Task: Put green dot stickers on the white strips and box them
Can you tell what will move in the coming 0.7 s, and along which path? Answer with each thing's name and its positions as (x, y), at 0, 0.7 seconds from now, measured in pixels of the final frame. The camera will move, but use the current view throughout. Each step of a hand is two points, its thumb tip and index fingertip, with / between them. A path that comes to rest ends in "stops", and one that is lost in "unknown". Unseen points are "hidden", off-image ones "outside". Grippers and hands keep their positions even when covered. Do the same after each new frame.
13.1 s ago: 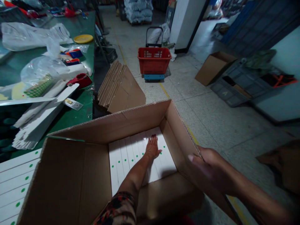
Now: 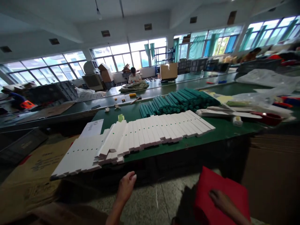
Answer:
left hand: (135, 175)/(135, 173) (149, 115)/(148, 114)

